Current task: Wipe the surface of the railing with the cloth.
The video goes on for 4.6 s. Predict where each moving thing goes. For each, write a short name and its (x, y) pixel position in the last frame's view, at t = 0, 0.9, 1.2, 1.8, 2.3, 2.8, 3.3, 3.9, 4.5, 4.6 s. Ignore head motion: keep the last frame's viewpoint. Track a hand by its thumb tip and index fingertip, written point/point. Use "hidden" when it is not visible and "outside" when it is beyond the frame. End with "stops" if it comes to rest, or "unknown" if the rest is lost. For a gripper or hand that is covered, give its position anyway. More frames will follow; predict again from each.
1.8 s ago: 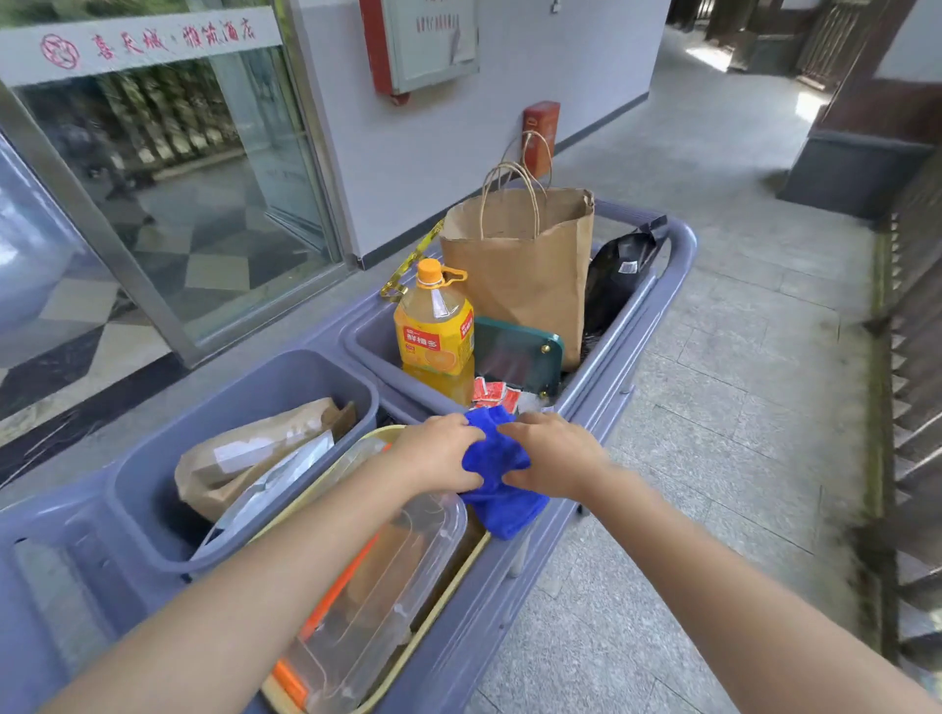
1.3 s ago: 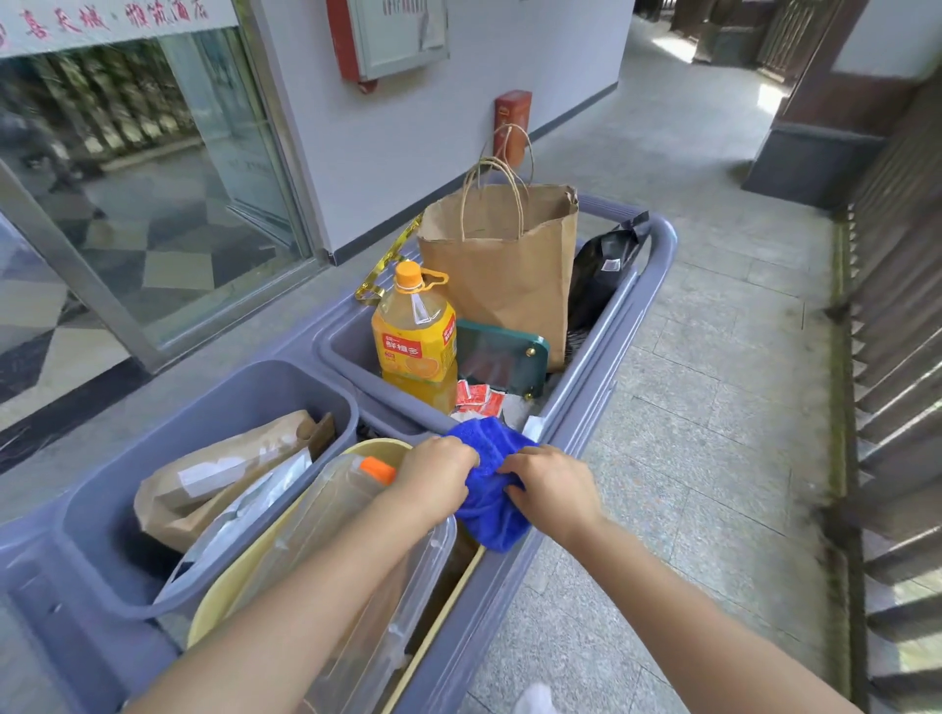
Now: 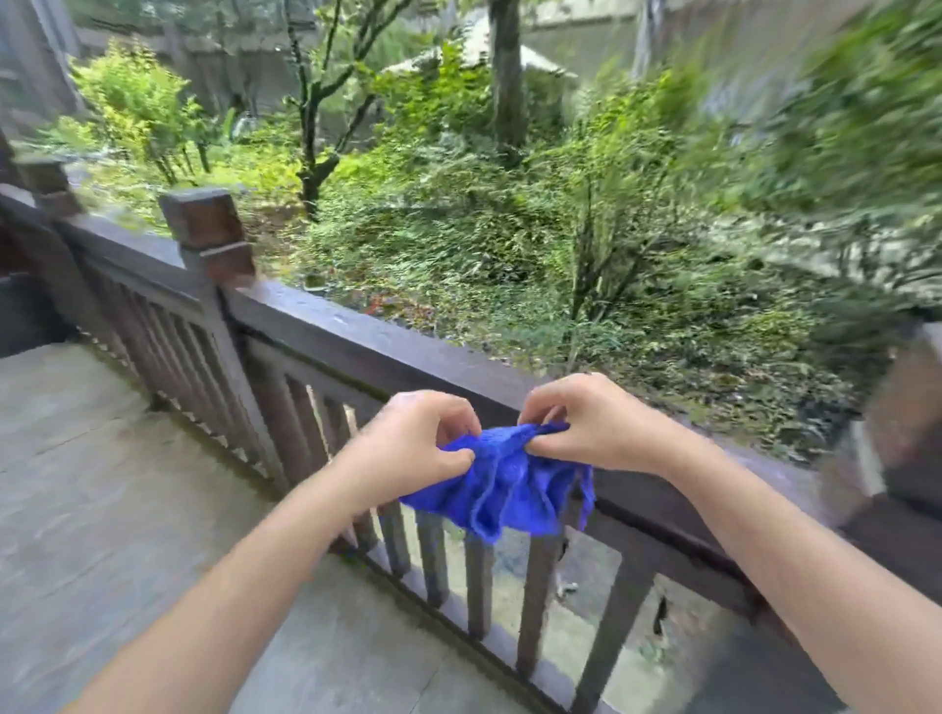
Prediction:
blue cloth: (500, 480) (730, 487) (734, 492) (704, 469) (655, 457) (662, 459) (578, 417) (427, 360) (395, 348) (366, 336)
left hand: (464, 452)/(476, 441) (717, 442)/(711, 450) (730, 474)/(744, 442) (707, 436)/(730, 410) (651, 448)/(670, 417) (675, 453)/(691, 424) (649, 429)/(650, 399) (453, 362)/(463, 345) (410, 350)/(427, 338) (382, 338)/(398, 326)
right hand: (531, 444)/(521, 438) (756, 487)/(770, 502) (746, 480)/(783, 462) (722, 433)/(744, 412) (680, 448)/(698, 418) (753, 454)/(761, 434) (697, 450)/(719, 434) (520, 389)/(549, 369) (439, 354)/(468, 346) (436, 351)/(468, 346)

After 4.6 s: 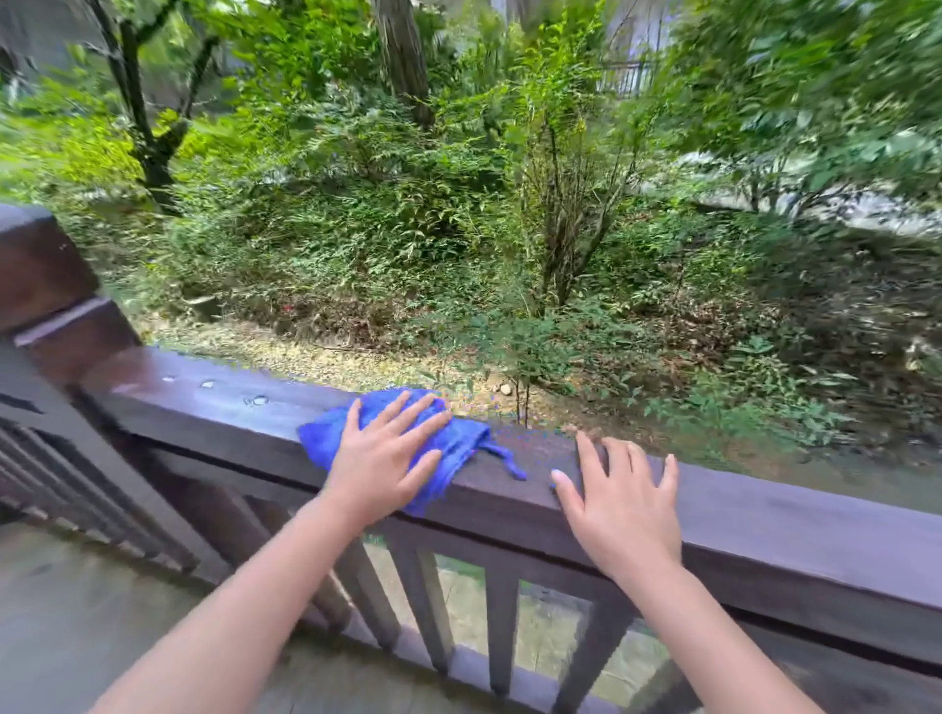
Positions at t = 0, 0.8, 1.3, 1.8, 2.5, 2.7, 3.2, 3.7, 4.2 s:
blue cloth: (391, 446) (274, 415) (233, 408) (148, 383) (195, 396) (196, 399) (136, 429) outside outside
left hand: (434, 453)/(444, 417) (298, 412)/(314, 380) (265, 399)/(280, 367) (170, 367)/(169, 341) (183, 425)/(178, 364) (184, 426)/(188, 369) (113, 451)/(126, 427) outside outside
right hand: (559, 470)/(584, 434) (382, 440)/(416, 409) (285, 414)/(315, 377) (225, 394)/(258, 361) (213, 392)/(219, 337) (201, 412)/(212, 368) (161, 420)/(151, 415) outside outside

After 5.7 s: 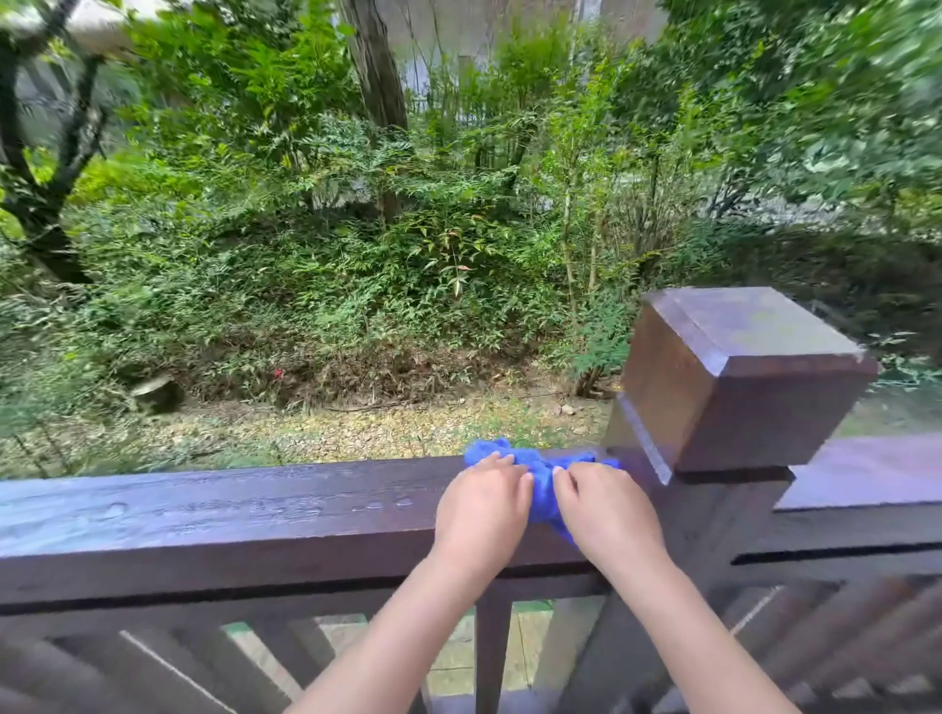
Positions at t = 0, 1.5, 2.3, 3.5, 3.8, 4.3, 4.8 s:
blue cloth: (537, 483) (376, 495) (131, 512) outside outside outside outside
left hand: (521, 471)/(518, 478) (400, 482)/(388, 443) (180, 509)/(204, 476) outside outside outside outside
right hand: (563, 465)/(569, 498) (470, 479)/(476, 431) (287, 486)/(311, 446) outside outside outside outside

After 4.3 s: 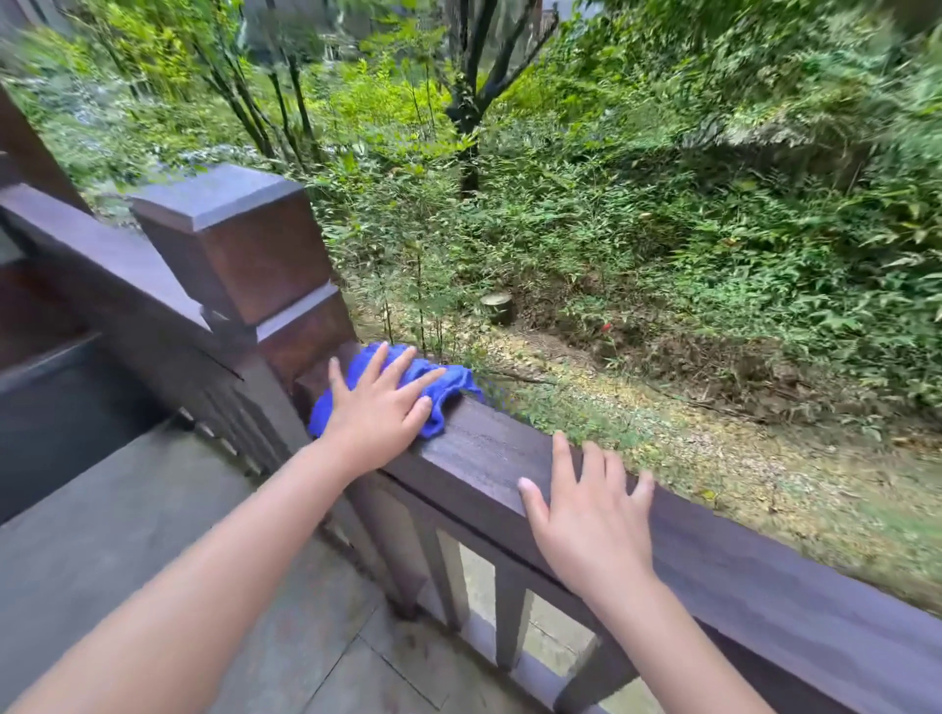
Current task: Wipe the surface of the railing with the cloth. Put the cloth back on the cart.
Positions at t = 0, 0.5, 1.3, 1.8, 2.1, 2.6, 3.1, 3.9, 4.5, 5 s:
blue cloth: (390, 393) (352, 378) (346, 389) (345, 404) (330, 464) (387, 591) outside hidden hidden hidden
left hand: (424, 394)/(440, 366) (386, 373)/(391, 348) (342, 417)/(343, 353) (325, 426)/(341, 386) (312, 465)/(336, 433) (391, 554)/(421, 529) outside unknown
right hand: (525, 477)/(562, 429) (455, 433)/(493, 391) (352, 403)/(364, 346) (357, 419)/(361, 390) (349, 461)/(360, 445) (428, 580)/(437, 541) unknown

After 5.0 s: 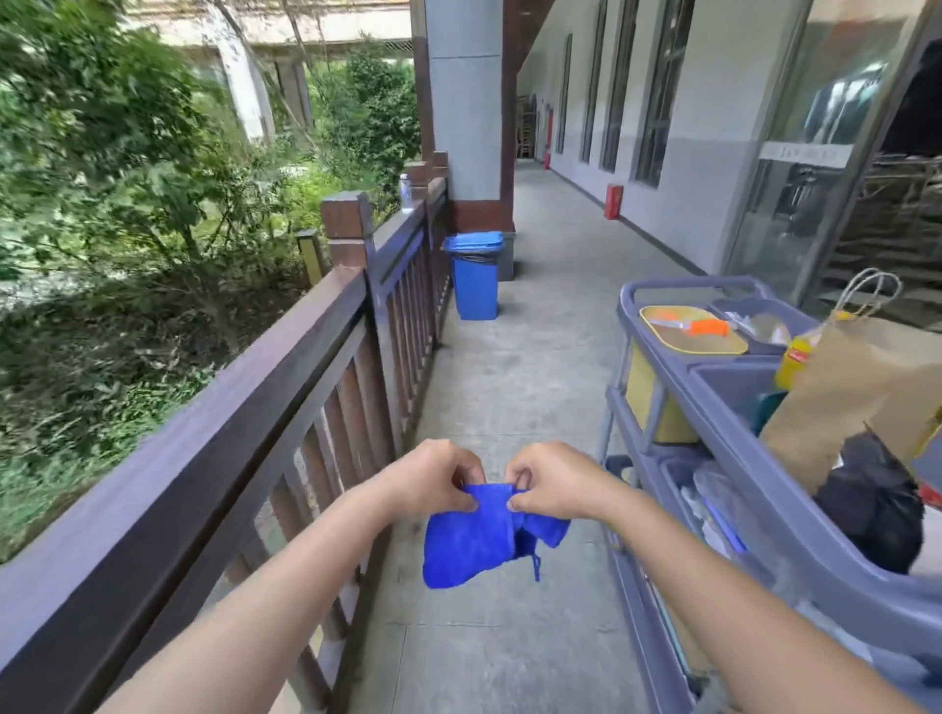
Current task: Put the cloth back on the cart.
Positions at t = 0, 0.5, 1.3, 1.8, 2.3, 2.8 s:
blue cloth: (484, 533) (500, 374) (590, 284) (667, 271) (702, 286) (688, 341)
left hand: (470, 498)/(475, 496) (491, 351)/(499, 353) (589, 273)/(595, 276) (674, 259)/(682, 262) (718, 273)/(720, 277) (704, 334)/(705, 338)
right hand: (509, 500)/(505, 494) (522, 360)/(520, 359) (609, 281)/(610, 277) (686, 269)/(686, 266) (719, 283)/(721, 283) (700, 346)/(701, 349)

